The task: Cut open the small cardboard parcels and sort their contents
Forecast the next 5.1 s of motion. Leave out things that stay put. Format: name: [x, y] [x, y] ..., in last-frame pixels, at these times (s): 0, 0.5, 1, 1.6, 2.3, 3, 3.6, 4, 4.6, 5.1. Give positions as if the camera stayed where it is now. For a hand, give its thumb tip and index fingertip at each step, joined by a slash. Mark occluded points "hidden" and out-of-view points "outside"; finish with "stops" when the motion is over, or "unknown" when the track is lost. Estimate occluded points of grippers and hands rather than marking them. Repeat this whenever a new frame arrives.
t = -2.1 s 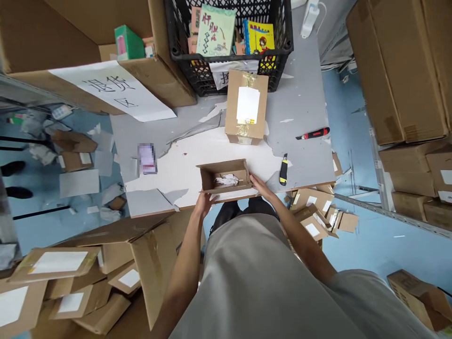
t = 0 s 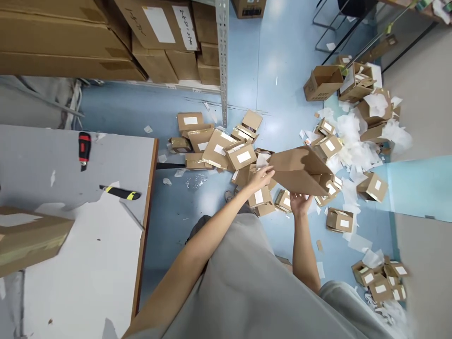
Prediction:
small narrow cardboard parcel: hidden hidden hidden hidden [240, 334] [240, 334] [240, 336] [241, 338] outside outside
left hand: [274, 172]/[275, 167] [227, 179]/[226, 179] [144, 246]/[145, 235] outside/[52, 326] outside outside outside outside outside outside
right hand: [310, 189]/[301, 187] [257, 185]/[257, 188] [173, 207]/[180, 204] [69, 289]/[91, 271] outside/[103, 330] outside outside outside outside outside

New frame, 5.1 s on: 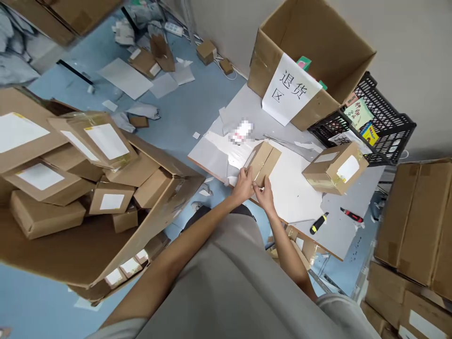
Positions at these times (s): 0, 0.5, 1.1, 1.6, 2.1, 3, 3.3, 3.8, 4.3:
small taped parcel with two white labels: [95, 140] [95, 140] [96, 140] [103, 145] [234, 177] [282, 177] stops
long taped cardboard parcel: [25, 130] [25, 130] [25, 130] [25, 130] [25, 130] [25, 130] [25, 130] outside outside
left hand: [252, 186]/[253, 166] [192, 191]/[188, 183] [107, 188]/[101, 179] [84, 194]/[82, 189] [209, 175]/[212, 163] [231, 178]/[234, 170] [157, 177]/[158, 169] [4, 170]/outside outside
right hand: [252, 181]/[261, 175] [214, 174]/[216, 162] [94, 165]/[130, 134] [80, 153]/[120, 125] [220, 183]/[258, 165] [254, 160]/[265, 153] [171, 159]/[182, 148] unknown

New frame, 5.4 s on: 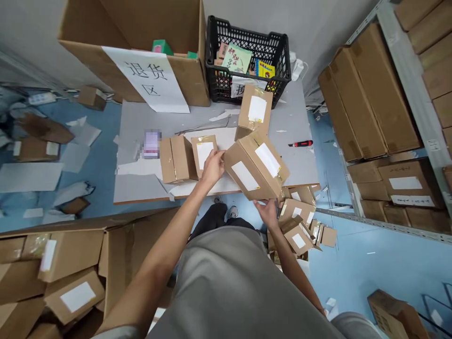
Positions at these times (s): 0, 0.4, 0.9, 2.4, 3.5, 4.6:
small narrow cardboard parcel: [177, 159] [173, 159] [180, 160] [186, 148] hidden [202, 116]
small taped parcel with two white labels: [205, 154] [205, 154] [205, 154] [213, 145] [226, 113] [226, 116]
long taped cardboard parcel: [256, 168] [237, 164] [233, 162] [243, 154] [243, 154] [233, 166]
left hand: [221, 164]/[228, 153] [193, 152]/[189, 143] [183, 168]/[175, 162] [197, 161]/[172, 155] unknown
right hand: [253, 198]/[259, 193] [253, 180]/[252, 182] [238, 170]/[243, 162] [226, 146]/[228, 136] [225, 115]/[228, 112] [261, 167]/[264, 161]

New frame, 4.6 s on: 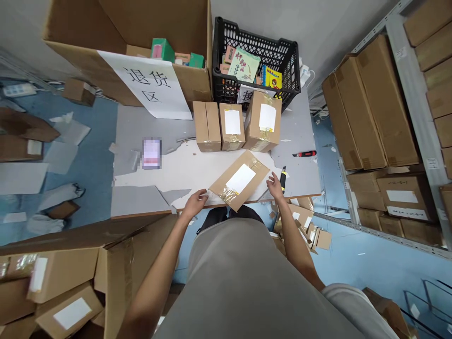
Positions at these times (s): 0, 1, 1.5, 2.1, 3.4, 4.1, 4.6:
long taped cardboard parcel: [239, 180] [241, 185] [241, 182] [241, 181] [237, 181] [246, 178] [248, 176]
left hand: [208, 195]/[208, 190] [217, 200]/[216, 192] [220, 203]/[217, 196] [213, 194]/[212, 189] [216, 203]/[213, 200] [239, 189]/[236, 182] [250, 191]/[243, 180]
right hand: [266, 179]/[268, 172] [265, 191]/[261, 190] [261, 198]/[259, 197] [267, 185]/[262, 181] [261, 193]/[259, 190] [272, 176]/[269, 174] [274, 176]/[271, 175]

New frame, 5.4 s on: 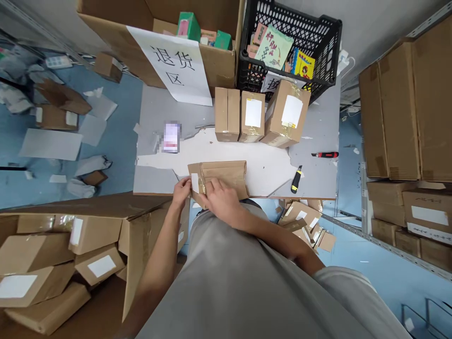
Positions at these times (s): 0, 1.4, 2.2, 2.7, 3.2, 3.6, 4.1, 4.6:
small narrow cardboard parcel: [227, 114] [227, 114] [234, 116] [245, 116] stops
small taped parcel with two white labels: [253, 117] [253, 117] [255, 120] [270, 121] stops
long taped cardboard parcel: [218, 181] [240, 171] [242, 166] stops
tall parcel with yellow tape and white label: [287, 114] [287, 114] [294, 116] [298, 117] [302, 116] stops
black and yellow utility knife: [297, 179] [297, 179] [297, 179] [297, 179] [300, 175] [291, 170] [230, 164] [219, 163]
left hand: [194, 177]/[195, 179] [217, 161]/[212, 156] [234, 131]/[229, 124] [248, 130]/[241, 126] [223, 154]/[210, 144] [224, 165]/[223, 156] [221, 168]/[224, 158] [221, 169]/[224, 157]
right hand: [200, 194]/[204, 190] [268, 168]/[270, 172] unknown

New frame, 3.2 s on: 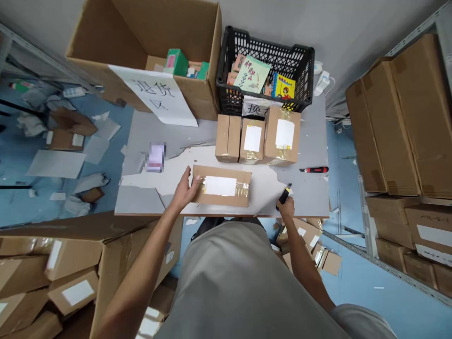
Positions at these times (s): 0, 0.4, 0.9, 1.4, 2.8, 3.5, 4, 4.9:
long taped cardboard parcel: [222, 186] [221, 187] [221, 187] [221, 187] [222, 188] [224, 189] [213, 188] [256, 195]
black and yellow utility knife: [285, 194] [272, 191] [205, 188] [198, 187] [240, 191] [264, 194] [251, 198] [275, 189]
left hand: [200, 176]/[190, 165] [199, 187]/[202, 177] [199, 190]/[203, 179] [199, 191]/[204, 178] [200, 188]/[202, 178] [202, 187]/[200, 177] [185, 187]/[180, 178] [234, 189]/[235, 179]
right hand: [277, 201]/[285, 196] [269, 195]/[272, 190] [211, 190]/[211, 182] [204, 189]/[206, 181] [252, 192]/[247, 191] [270, 195]/[265, 194] [243, 192]/[246, 196] [273, 190]/[275, 185]

